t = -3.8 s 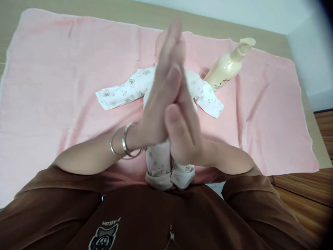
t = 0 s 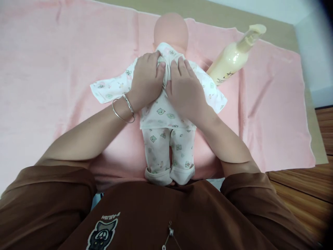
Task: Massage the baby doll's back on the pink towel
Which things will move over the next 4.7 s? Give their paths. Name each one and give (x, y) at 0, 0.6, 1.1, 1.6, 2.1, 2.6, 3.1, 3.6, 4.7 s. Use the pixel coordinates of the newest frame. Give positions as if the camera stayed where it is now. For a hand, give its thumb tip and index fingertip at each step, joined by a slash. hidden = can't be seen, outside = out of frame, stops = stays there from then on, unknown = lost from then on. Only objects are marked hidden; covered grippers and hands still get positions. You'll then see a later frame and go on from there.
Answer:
left hand: (167, 62)/(173, 61) (164, 69)/(164, 62) unknown
right hand: (172, 79)/(168, 63) (176, 72)/(175, 63) (174, 73)/(175, 61) (176, 64)/(178, 67) (175, 64)/(178, 69) (173, 73)/(172, 66) (169, 80)/(169, 68) (170, 82)/(171, 64) (177, 67)/(177, 67)

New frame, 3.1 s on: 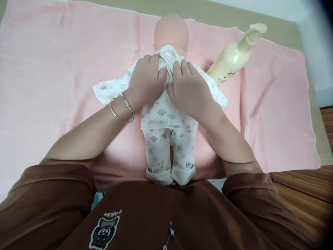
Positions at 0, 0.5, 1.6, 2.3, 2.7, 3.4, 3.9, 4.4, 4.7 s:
left hand: (166, 68)/(169, 70) (157, 66)/(164, 72) (162, 67)/(168, 58) (162, 68)/(168, 58) (163, 74)/(173, 72) (165, 69)/(168, 64) (164, 68)/(162, 60) (163, 64)/(164, 58) (175, 75)/(174, 62)
right hand: (169, 80)/(169, 68) (171, 82)/(172, 64) (177, 67)/(178, 67) (174, 68)/(178, 67) (174, 69)/(178, 71) (178, 63)/(178, 63) (177, 74)/(176, 73) (173, 78)/(173, 61) (179, 64)/(176, 70)

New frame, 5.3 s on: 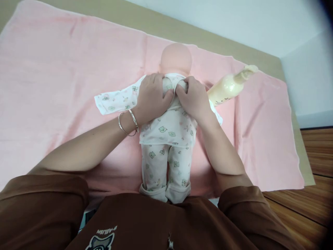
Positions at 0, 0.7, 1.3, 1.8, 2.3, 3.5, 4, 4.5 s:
left hand: (177, 87)/(171, 80) (174, 88)/(167, 78) (165, 87)/(166, 92) (176, 87)/(172, 88) (176, 88)/(173, 81) (168, 85)/(166, 88) (168, 87)/(167, 80) (172, 82)/(168, 78)
right hand: (181, 85)/(182, 86) (178, 83)/(181, 87) (177, 91)/(178, 88) (180, 88)/(179, 86) (181, 84)/(183, 84) (174, 91)/(180, 86) (175, 87)/(180, 86) (177, 97)/(185, 71)

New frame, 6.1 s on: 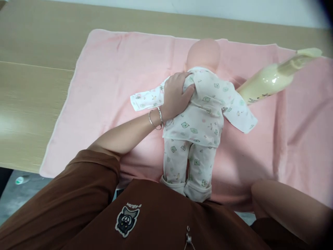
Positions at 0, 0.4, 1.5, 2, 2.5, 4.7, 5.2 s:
baby doll in white patterned pajamas: (196, 117) (195, 118) (194, 118) (191, 122) stops
left hand: (188, 87)/(194, 77) (192, 85)/(194, 78) (194, 84)/(193, 65) (259, 51)/(275, 32) unknown

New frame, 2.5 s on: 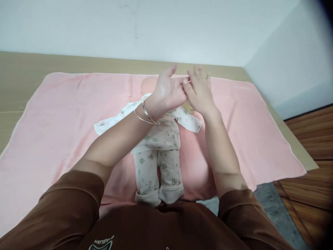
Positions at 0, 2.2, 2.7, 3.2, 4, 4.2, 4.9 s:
right hand: (182, 77)/(186, 67) (94, 156)/(113, 90) unknown

